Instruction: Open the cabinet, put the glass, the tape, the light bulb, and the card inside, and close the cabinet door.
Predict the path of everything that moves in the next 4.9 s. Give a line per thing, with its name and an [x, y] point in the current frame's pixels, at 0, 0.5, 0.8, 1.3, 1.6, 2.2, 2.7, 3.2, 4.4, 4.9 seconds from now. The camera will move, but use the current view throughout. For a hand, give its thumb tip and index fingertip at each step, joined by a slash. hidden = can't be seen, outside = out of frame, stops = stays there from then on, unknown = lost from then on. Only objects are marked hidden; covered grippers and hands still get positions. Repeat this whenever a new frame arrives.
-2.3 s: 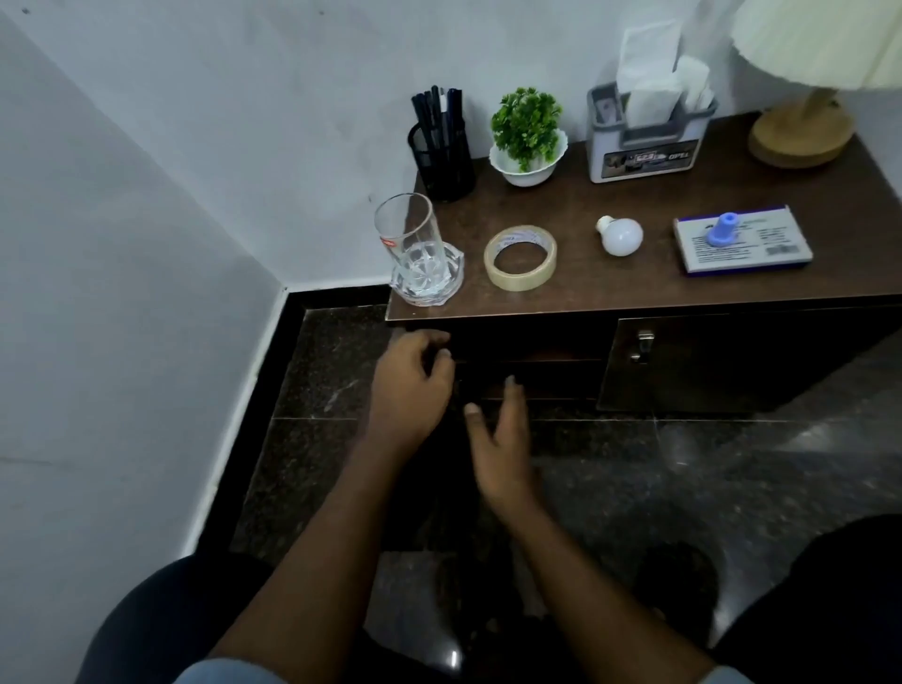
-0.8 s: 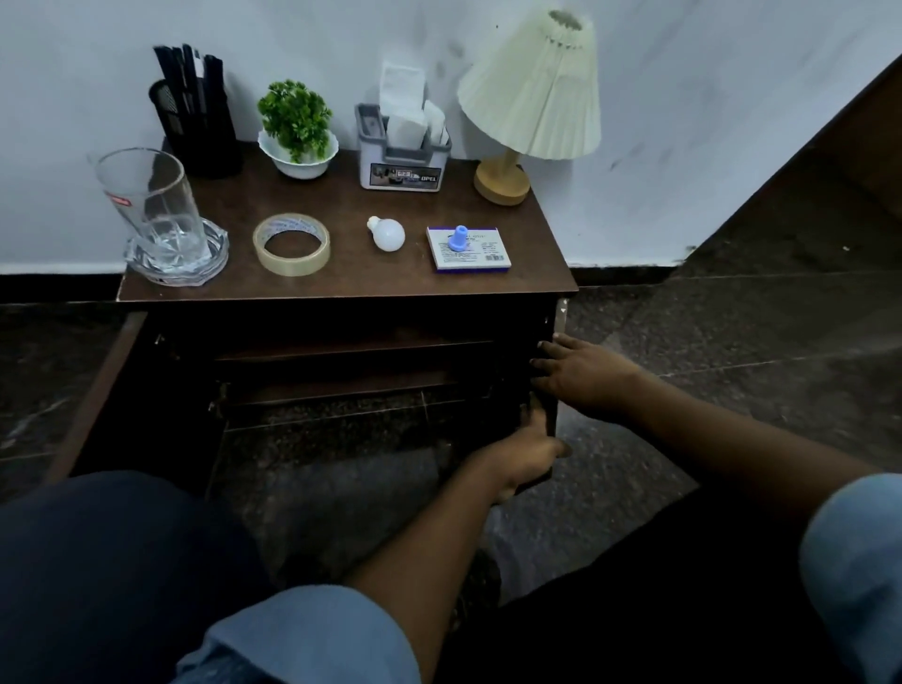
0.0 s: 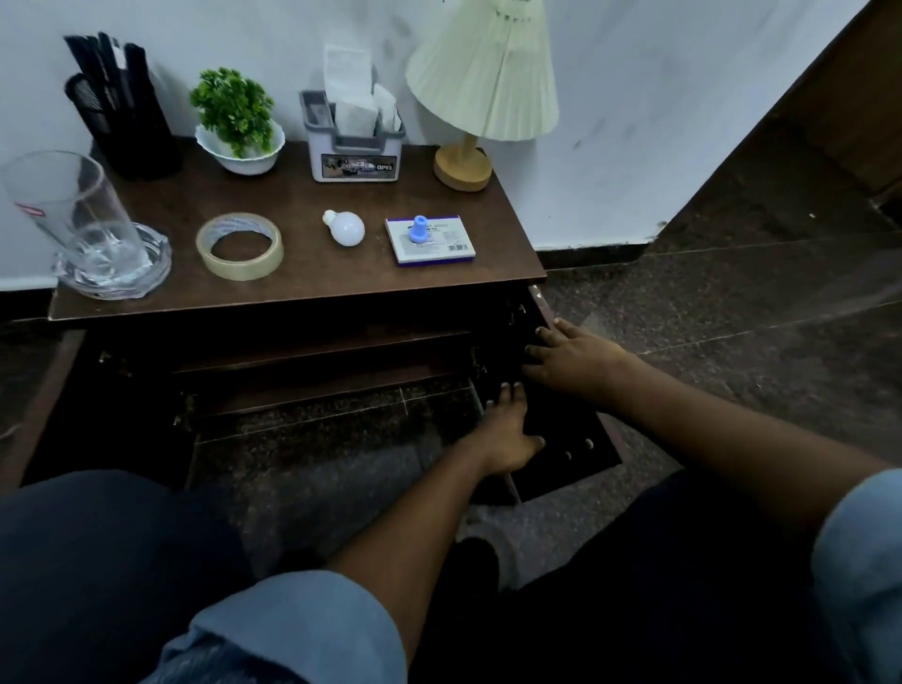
dark wooden cabinet door: [561, 412] [531, 373] stops
clear drinking glass: [77, 221] [77, 221] [77, 221] [77, 221] [82, 210] [95, 266] [196, 358] [228, 345] [203, 330] hidden
faceted glass coaster: [114, 265] [114, 265] [114, 265] [114, 265] [129, 281] [167, 338] [282, 366] [272, 353] hidden hidden
left hand: [542, 438]/[514, 381] [382, 403]/[353, 322] [233, 312]/[195, 209] [107, 240]/outside [141, 257]/[84, 223] [163, 306]/[114, 265] [253, 369]/[197, 352] [271, 357]/[216, 332] [239, 340]/[195, 327] [266, 323]/[239, 304]
right hand: [547, 376]/[524, 362] [404, 381]/[380, 312] [279, 358]/[257, 285] [116, 301]/[151, 216] [103, 303]/[147, 198] [154, 378]/[180, 272] [275, 401]/[294, 328] [260, 371]/[279, 327] [240, 351]/[245, 329] [322, 275]/[313, 265]

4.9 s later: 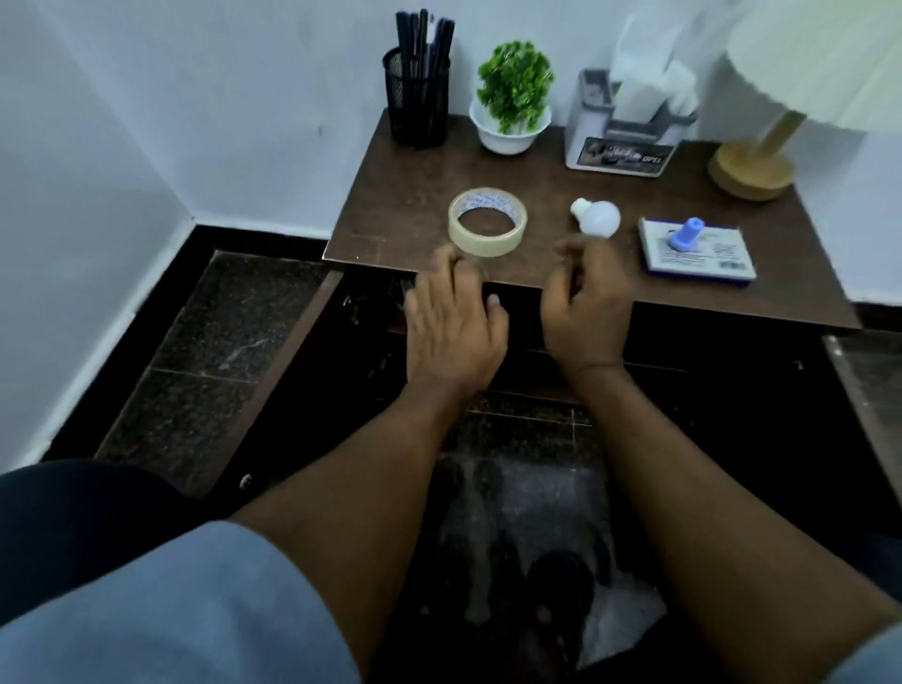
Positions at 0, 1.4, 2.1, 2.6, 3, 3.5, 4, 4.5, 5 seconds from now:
roll of beige tape: [486, 221] [491, 342] [480, 307] stops
white light bulb: [596, 217] [561, 350] [527, 312] stops
flat white and blue card box: [696, 251] [696, 251] [696, 251] [696, 251] [696, 251] [696, 251] [702, 246] [673, 318] [589, 385]
small blue stamp: [686, 234] [686, 234] [686, 234] [686, 234] [686, 234] [686, 234] [763, 256] [729, 340] [665, 390]
left hand: [492, 303]/[474, 278] [509, 374]/[488, 367] [493, 323]/[468, 309] [523, 365]/[496, 320] [613, 349]/[596, 311] [672, 297]/[652, 232] [676, 275]/[663, 216] [670, 366]/[599, 324] [613, 410]/[545, 403]
right hand: [569, 264]/[561, 251] [556, 366]/[568, 339] [527, 322]/[521, 301] [548, 341]/[544, 326] [659, 325]/[658, 327] [726, 240]/[720, 206] [757, 257]/[756, 242] [717, 342]/[712, 330] [663, 396]/[654, 388]

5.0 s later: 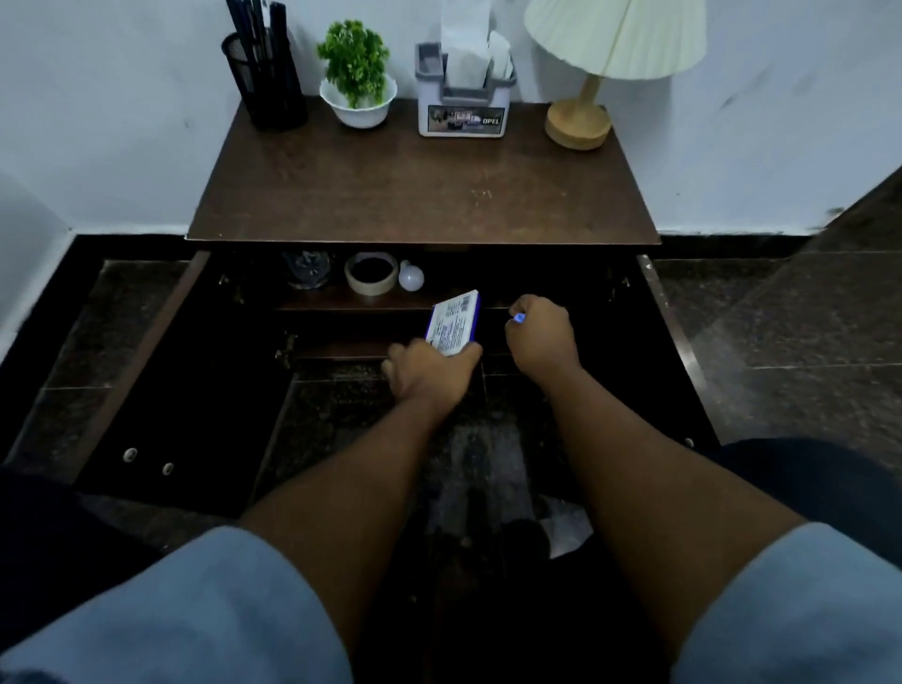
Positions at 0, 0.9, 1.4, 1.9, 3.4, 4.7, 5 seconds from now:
dark wooden cabinet door: [190, 395] [190, 395] [190, 395] [190, 395] [267, 388] [322, 288] [322, 288]
flat white and blue card box: [452, 323] [465, 281] stops
small blue stamp: [519, 319] [502, 283] stops
left hand: [476, 342]/[426, 348] [486, 300]/[440, 285] [468, 304]/[445, 292] [455, 321]/[431, 309] [248, 329]/[263, 257] [390, 275]/[410, 199] [459, 304]/[470, 219]
right hand: [519, 324]/[513, 319] [506, 290]/[507, 294] [502, 273]/[506, 286] [494, 311]/[500, 298] [238, 373]/[265, 371] [476, 283]/[471, 293] [602, 269]/[597, 279]

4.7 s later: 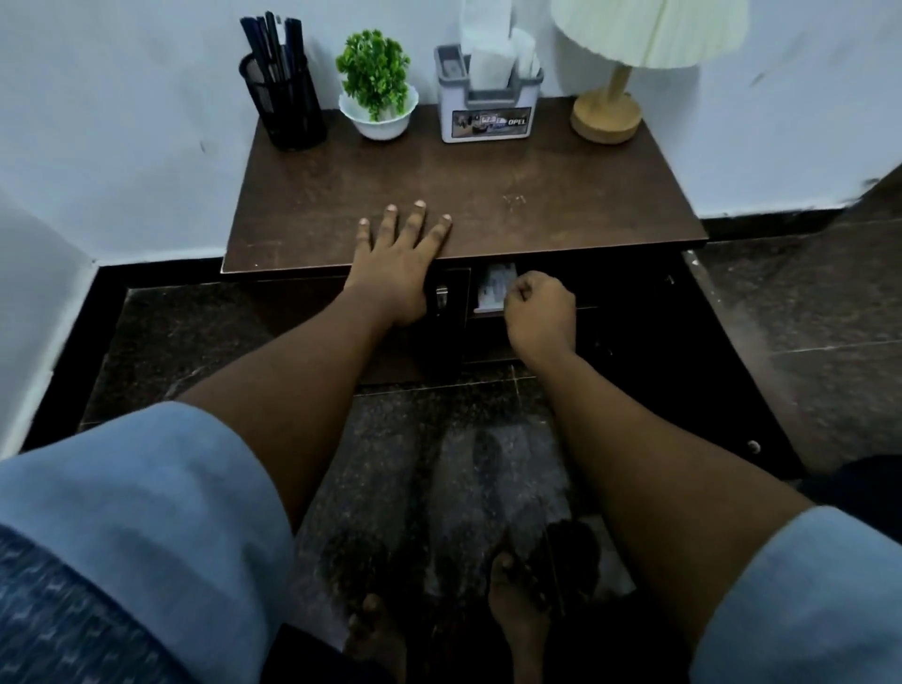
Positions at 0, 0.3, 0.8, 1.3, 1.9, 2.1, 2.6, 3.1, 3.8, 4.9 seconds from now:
dark wooden cabinet door: [691, 374] [691, 374] [683, 401] [627, 377] [560, 344] [557, 337] [565, 323] stops
left hand: [427, 292]/[442, 213] [500, 317]/[506, 229] [700, 352]/[660, 251] [674, 335]/[603, 244] [550, 333]/[551, 234] [529, 324]/[550, 232] [501, 304]/[495, 229] [512, 297]/[500, 199] [495, 280]/[481, 203] [462, 281]/[478, 200]
right hand: [516, 293]/[511, 304] [651, 272]/[646, 283] [697, 293]/[721, 299] [659, 318]/[651, 327] [582, 273]/[591, 282] [578, 270]/[588, 295] [575, 265]/[594, 258] [527, 293]/[547, 205] [521, 275]/[547, 202] [505, 281]/[544, 194]

